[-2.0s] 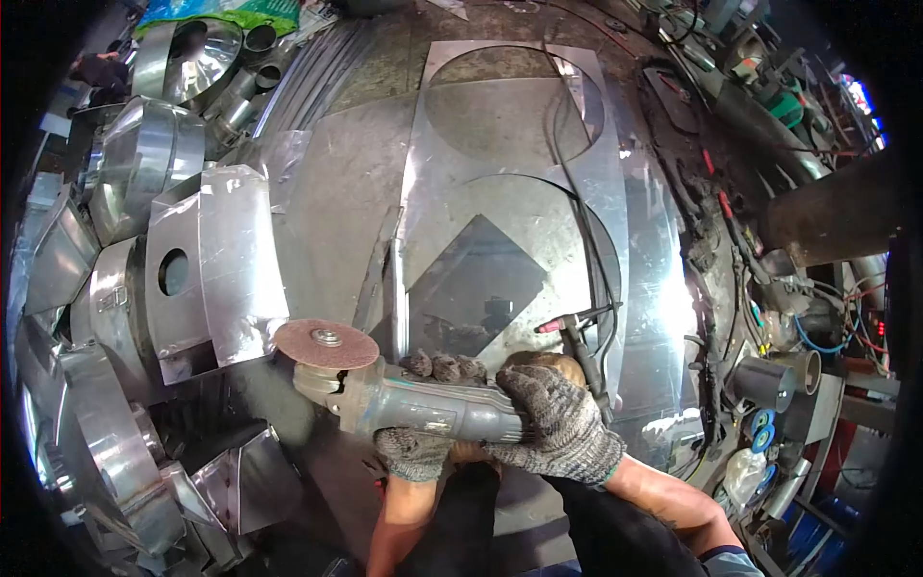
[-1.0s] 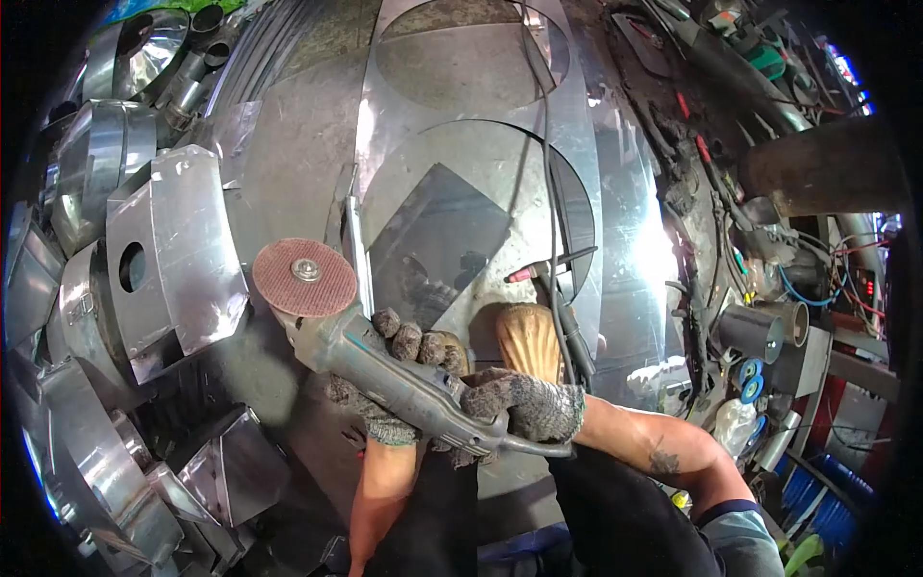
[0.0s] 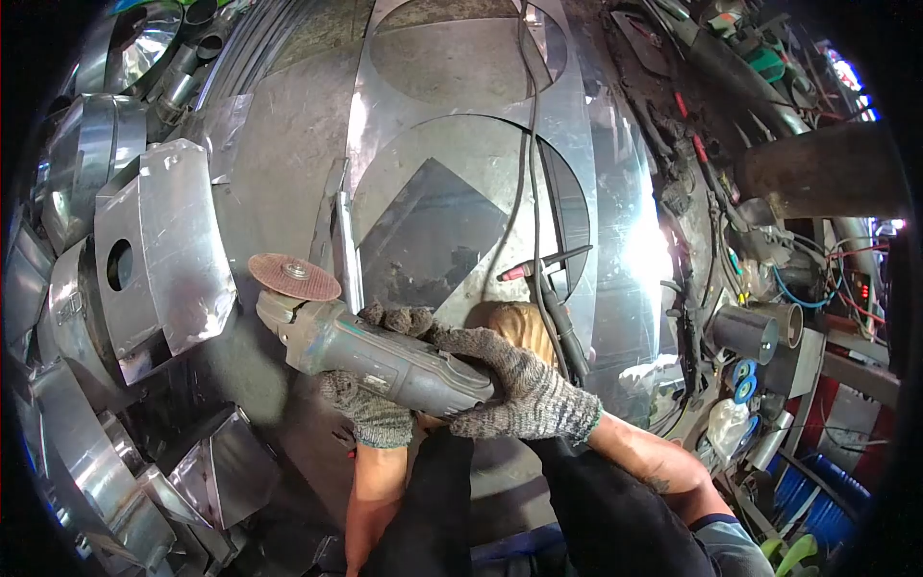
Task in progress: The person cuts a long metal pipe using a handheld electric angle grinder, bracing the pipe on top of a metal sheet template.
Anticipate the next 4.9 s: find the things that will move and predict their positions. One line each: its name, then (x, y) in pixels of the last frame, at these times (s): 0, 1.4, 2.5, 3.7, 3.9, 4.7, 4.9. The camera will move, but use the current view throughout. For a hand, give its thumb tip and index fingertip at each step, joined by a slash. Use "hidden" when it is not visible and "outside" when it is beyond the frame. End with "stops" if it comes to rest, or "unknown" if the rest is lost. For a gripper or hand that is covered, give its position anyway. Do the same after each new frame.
grey corded angle grinder: (363, 353) (367, 365) (370, 354) (399, 305) (405, 303) (493, 243) (507, 239)
left hand: (307, 380)/(360, 316) (323, 384)/(363, 315) (329, 357)/(379, 306) (450, 339)/(435, 313) (465, 349)/(442, 319) (458, 343)/(466, 303) (475, 342)/(468, 294)
right hand: (456, 431)/(446, 341) (483, 401)/(457, 368) (474, 383)/(466, 371) (447, 380)/(467, 317) (454, 382)/(472, 312) (495, 351)/(489, 302) (527, 290)/(495, 286)

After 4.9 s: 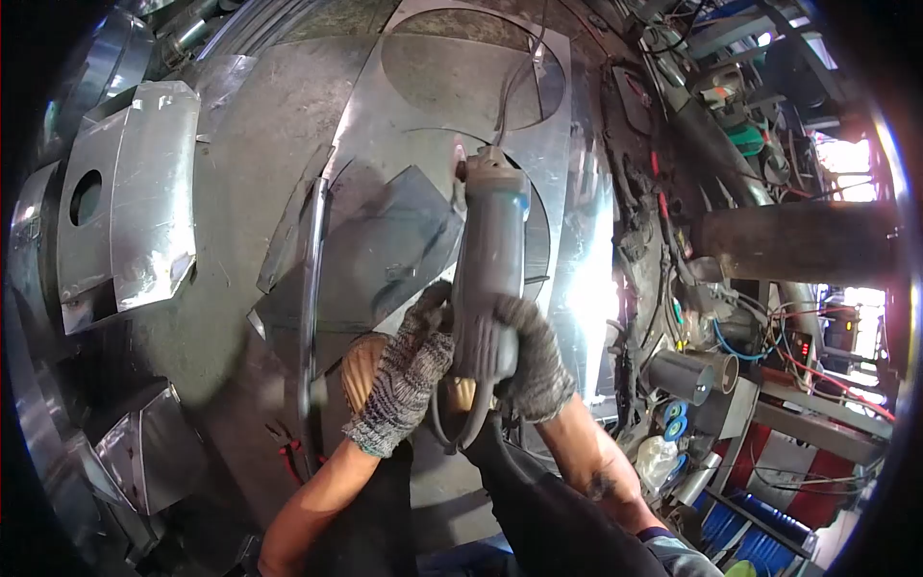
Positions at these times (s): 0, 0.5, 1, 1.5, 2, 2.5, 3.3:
grey corded angle grinder: (490, 252) (530, 254) (552, 258) (467, 250) (410, 280) (400, 297) (437, 287)
left hand: (443, 345)/(441, 299) (439, 339)/(442, 277) (499, 433)/(505, 383) (510, 316)/(480, 269) (464, 315)/(444, 289) (435, 328)/(414, 299) (553, 302)/(531, 276)
right hand: (505, 301)/(470, 294) (576, 250)/(515, 250) (577, 273)/(515, 270) (473, 376)/(513, 309) (455, 395)/(479, 328) (454, 388)/(471, 339) (480, 400)/(496, 339)

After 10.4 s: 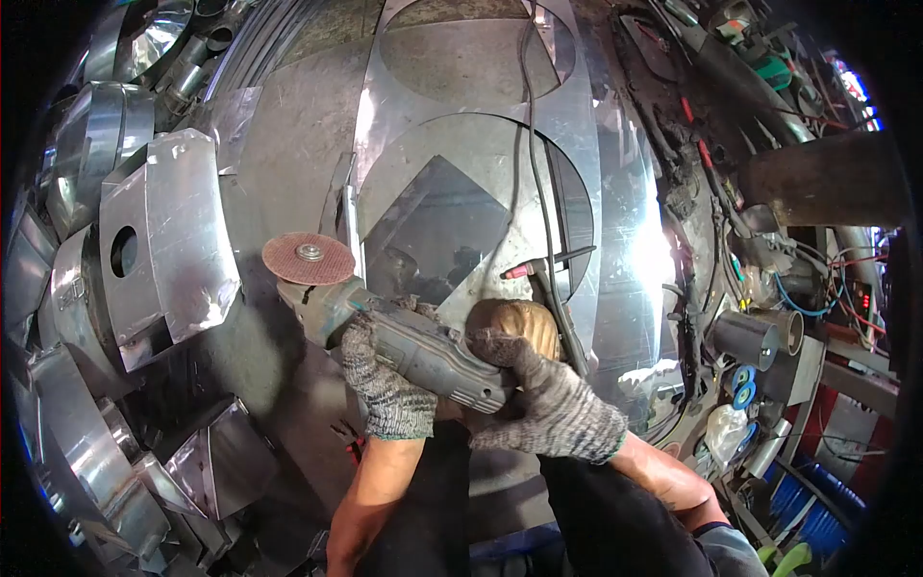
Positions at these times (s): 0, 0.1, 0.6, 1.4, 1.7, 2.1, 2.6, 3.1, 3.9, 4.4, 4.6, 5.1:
left hand: (350, 323)/(391, 298) (352, 317)/(390, 297) (403, 305)/(389, 298) (353, 322)/(390, 308) (349, 327)/(387, 303) (360, 341)/(381, 293) (367, 340)/(400, 303) (364, 330)/(392, 298) (346, 341)/(374, 291) (348, 326)/(375, 294) (344, 326)/(373, 296) (304, 334)/(349, 290)
right hand: (479, 424)/(479, 351) (478, 417)/(482, 338) (462, 373)/(472, 311) (470, 360)/(471, 351) (451, 367)/(446, 323) (468, 367)/(445, 318) (474, 371)/(462, 332) (460, 395)/(473, 317) (486, 359)/(474, 350) (464, 403)/(477, 340) (461, 404)/(471, 333) (506, 420)/(504, 384)

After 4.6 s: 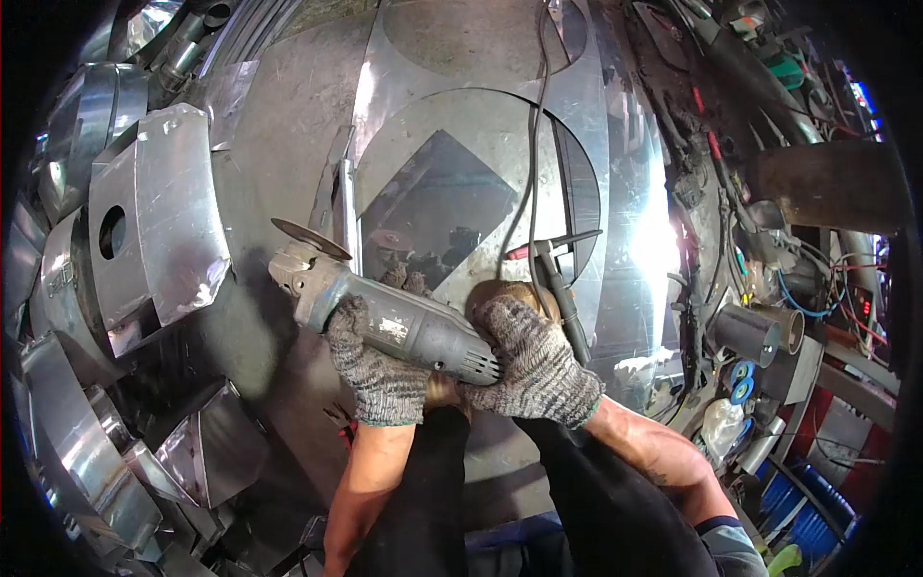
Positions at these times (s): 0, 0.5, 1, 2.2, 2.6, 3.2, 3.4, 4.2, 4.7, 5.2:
grey corded angle grinder: (378, 314) (376, 327) (354, 337) (367, 337) (356, 336) (357, 337) (367, 335) (378, 333) (362, 310) (480, 248)
left hand: (342, 307)/(372, 274) (298, 316)/(347, 268) (294, 328)/(337, 288) (300, 326)/(360, 279) (293, 330)/(353, 279) (294, 333)/(357, 285) (299, 331)/(368, 285) (313, 326)/(383, 288) (351, 308)/(378, 285) (452, 327)/(438, 310)
right hand: (465, 391)/(477, 316) (516, 411)/(513, 372) (548, 461)/(534, 416) (476, 399)/(450, 348) (476, 405)/(450, 354) (477, 412)/(447, 363) (476, 414)/(444, 335) (491, 426)/(452, 350) (482, 391)/(462, 320) (473, 321)/(481, 268)

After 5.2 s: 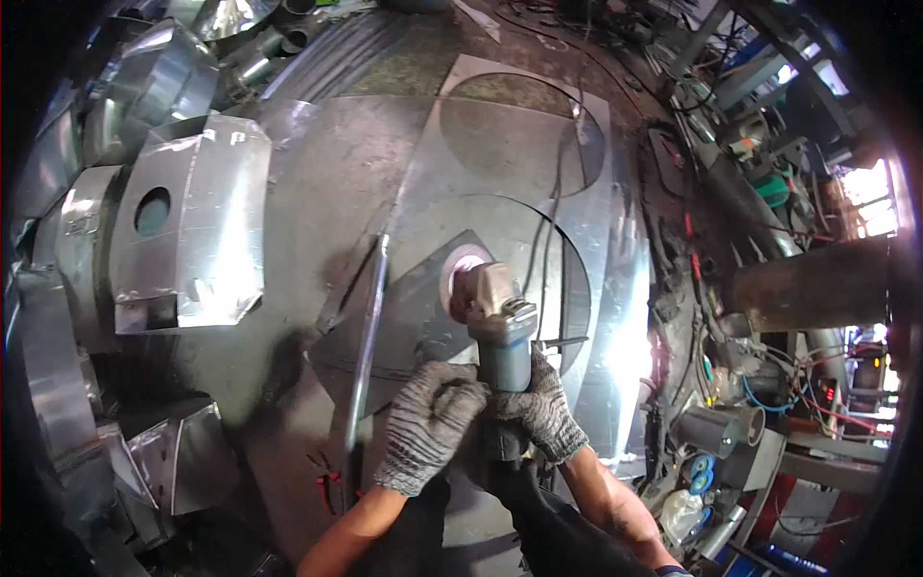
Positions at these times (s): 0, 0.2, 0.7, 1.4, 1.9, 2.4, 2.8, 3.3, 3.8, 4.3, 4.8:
grey corded angle grinder: (502, 339) (547, 340) (570, 357) (570, 341) (498, 337) (491, 327) (516, 331) (551, 364) (525, 365) (528, 365) (490, 343)
left hand: (477, 395)/(466, 381) (479, 401)/(474, 390) (543, 464)/(515, 395) (542, 441)/(501, 376) (549, 407)/(522, 361) (530, 406)/(495, 363) (531, 403)/(498, 362) (528, 410)/(545, 395) (514, 411)/(526, 381) (508, 387)/(511, 370) (512, 391)/(494, 358)
right hand: (489, 394)/(498, 354) (535, 386)/(528, 347) (536, 416)/(555, 365) (557, 381)/(527, 358) (522, 434)/(534, 366) (490, 425)/(503, 390) (497, 434)/(495, 407) (537, 446)/(521, 419) (509, 448)/(499, 416) (512, 459)/(502, 414) (497, 457)/(501, 396)

